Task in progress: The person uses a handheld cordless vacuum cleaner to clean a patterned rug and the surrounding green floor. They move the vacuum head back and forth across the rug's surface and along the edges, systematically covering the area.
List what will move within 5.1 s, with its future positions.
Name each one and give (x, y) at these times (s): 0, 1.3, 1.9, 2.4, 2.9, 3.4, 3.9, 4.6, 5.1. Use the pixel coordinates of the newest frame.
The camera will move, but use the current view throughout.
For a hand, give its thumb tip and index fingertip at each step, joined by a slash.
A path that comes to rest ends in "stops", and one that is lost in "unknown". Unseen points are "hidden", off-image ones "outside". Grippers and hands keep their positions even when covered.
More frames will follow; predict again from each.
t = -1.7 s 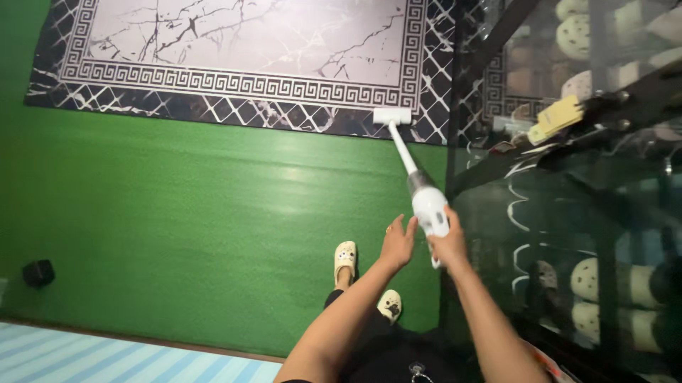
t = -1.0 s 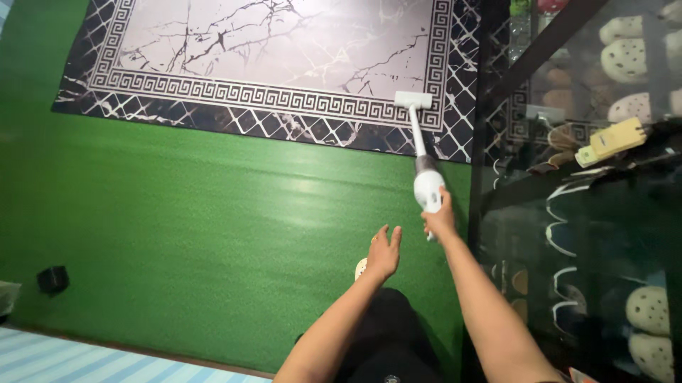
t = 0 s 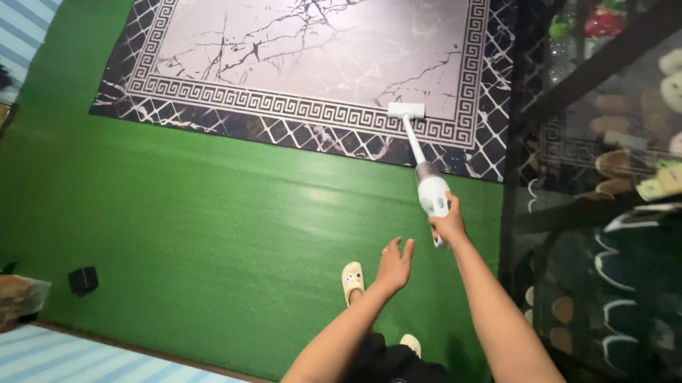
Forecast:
white cordless stick vacuum: (427, 173) (358, 187) (342, 138) (315, 200) (306, 145) (294, 137) (259, 202) (279, 111) (248, 166)
left hand: (411, 243)/(397, 239) (352, 232)/(346, 227) (304, 193)/(304, 194) (315, 223)/(312, 219) (282, 184)/(282, 182) (261, 185)/(263, 181) (261, 229)/(262, 219) (227, 149)/(229, 149) (231, 199)/(233, 193)
right hand: (431, 223)/(447, 194) (357, 237)/(378, 213) (337, 184)/(358, 159) (308, 259)/(330, 230) (295, 194)/(319, 170) (280, 183)/(305, 160) (243, 261)/(267, 233) (267, 153)/(291, 132) (239, 207)/(267, 188)

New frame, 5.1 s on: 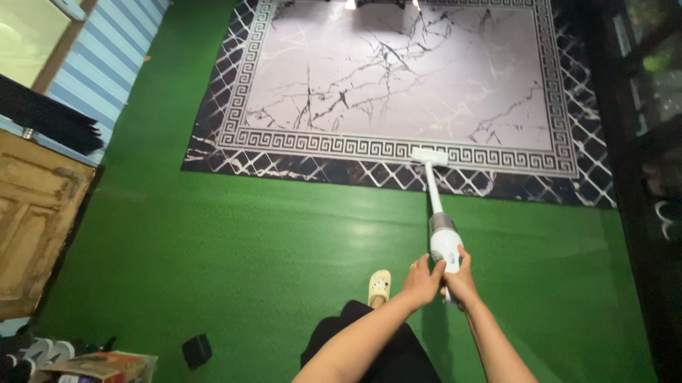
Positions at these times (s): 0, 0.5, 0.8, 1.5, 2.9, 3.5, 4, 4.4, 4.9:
white cordless stick vacuum: (441, 224) (430, 247) (431, 188) (401, 237) (382, 203) (376, 239) (377, 186) (356, 211) (344, 239)
left hand: (442, 263)/(423, 255) (445, 277)/(427, 268) (405, 233)/(390, 229) (407, 271)/(391, 260) (370, 243)/(359, 238) (387, 266)/(377, 257) (374, 215)/(365, 211) (360, 238)/(350, 229) (349, 267)/(339, 255)
right hand: (438, 270)/(459, 246) (433, 299)/(450, 274) (426, 231)/(444, 206) (400, 295)/(418, 263) (376, 248)/(399, 230) (375, 280)/(396, 265) (374, 216)/(394, 205) (351, 249)/(374, 236) (340, 286)/(363, 268)

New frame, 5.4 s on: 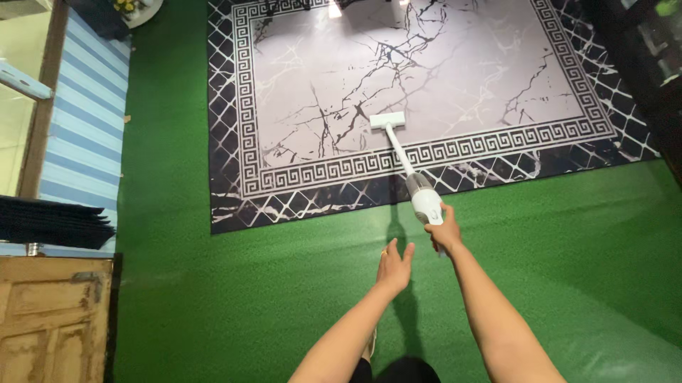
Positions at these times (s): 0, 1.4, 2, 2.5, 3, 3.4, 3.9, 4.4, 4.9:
white cordless stick vacuum: (418, 185) (388, 205) (381, 260) (367, 289) (349, 204) (344, 260) (344, 299) (325, 222) (310, 261)
left hand: (413, 247)/(394, 240) (398, 258)/(380, 250) (397, 296)/(378, 283) (389, 316)/(370, 303) (348, 261)/(334, 255) (357, 300)/(342, 294) (366, 319)/(346, 314) (328, 271)/(319, 270) (327, 292)/(314, 286)
right hand: (428, 230)/(442, 207) (398, 249)/(412, 222) (391, 310)/(407, 281) (380, 348)/(395, 314) (357, 253)/(371, 223) (349, 313)/(368, 280) (359, 371)/(369, 326) (335, 270)/(349, 240) (317, 312)/(335, 280)

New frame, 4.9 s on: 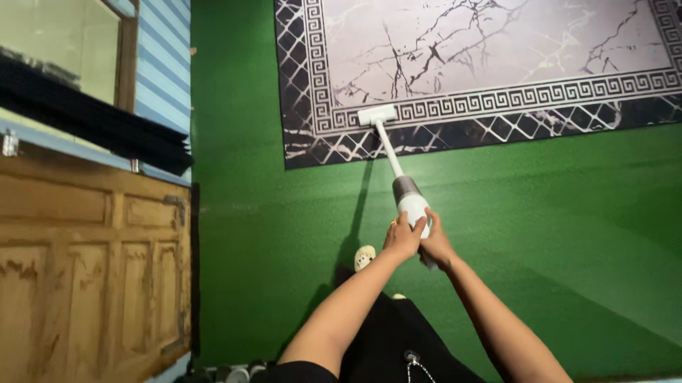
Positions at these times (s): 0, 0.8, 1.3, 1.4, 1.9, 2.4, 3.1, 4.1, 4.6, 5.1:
white cordless stick vacuum: (405, 188) (386, 175) (359, 151) (363, 169) (364, 216) (327, 154) (332, 215) (338, 206) (311, 205) (253, 189)
left hand: (425, 219)/(404, 213) (397, 220)/(379, 215) (368, 201)/(351, 198) (377, 205)/(359, 198) (388, 228)/(368, 221) (337, 210)/(322, 208) (351, 220)/(336, 217) (362, 219)/(345, 223) (340, 204)/(330, 211) (316, 223)/(308, 232)
right hand: (411, 236)/(428, 209) (394, 220)/(410, 192) (365, 198)/(378, 163) (368, 218)/(385, 186) (382, 280)/(389, 237) (339, 202)/(349, 169) (357, 275)/(358, 233) (384, 240)/(368, 207) (369, 228)/(344, 199) (302, 202)/(278, 177)

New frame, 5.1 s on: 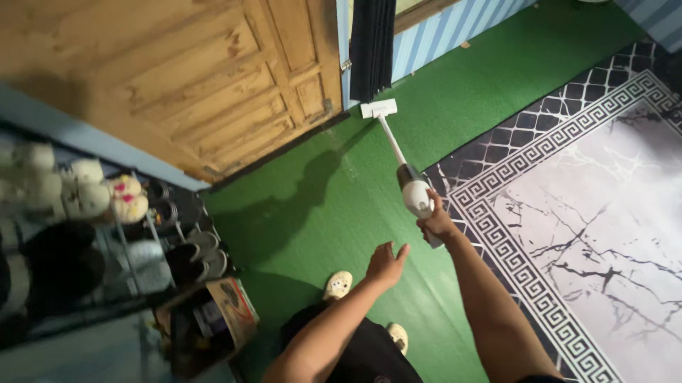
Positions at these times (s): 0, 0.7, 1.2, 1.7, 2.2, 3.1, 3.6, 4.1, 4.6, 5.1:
white cordless stick vacuum: (408, 176) (458, 265) (417, 174) (424, 236) (439, 307) (367, 277) (372, 371) (322, 301) (296, 307) (299, 359)
left hand: (408, 248)/(391, 243) (472, 294)/(445, 281) (415, 245)/(394, 240) (439, 279)/(416, 273) (469, 331)/(442, 317) (383, 329)/(363, 319) (399, 376)/(376, 356) (354, 358)/(334, 344) (329, 355)/(311, 342) (335, 363)/(314, 345)
right hand: (421, 225)/(430, 192) (494, 329)/(490, 296) (443, 217)/(442, 190) (455, 286)/(453, 253) (485, 378)/(476, 339) (391, 331)/(391, 295) outside (357, 353)/(351, 315) (322, 359)/(320, 324) outside

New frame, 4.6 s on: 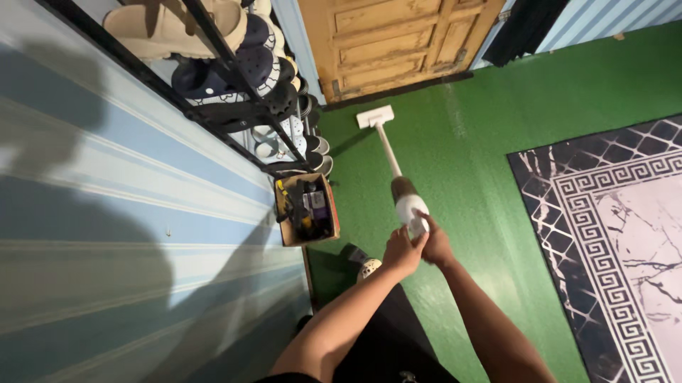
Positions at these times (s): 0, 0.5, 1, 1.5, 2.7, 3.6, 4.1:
white cordless stick vacuum: (403, 189) (401, 227) (377, 178) (382, 214) (389, 211) (375, 215) (356, 203)
left hand: (427, 234)/(406, 225) (436, 238)/(412, 224) (414, 213)/(392, 203) (418, 231)/(395, 215) (424, 221)/(400, 207) (404, 219)/(380, 211) (379, 217)/(358, 212)
right hand: (413, 241)/(419, 213) (425, 289)/(426, 256) (388, 218)/(393, 197) (403, 267)/(411, 242) (401, 261)/(413, 239) (388, 262)/(397, 242) (363, 252)/(376, 235)

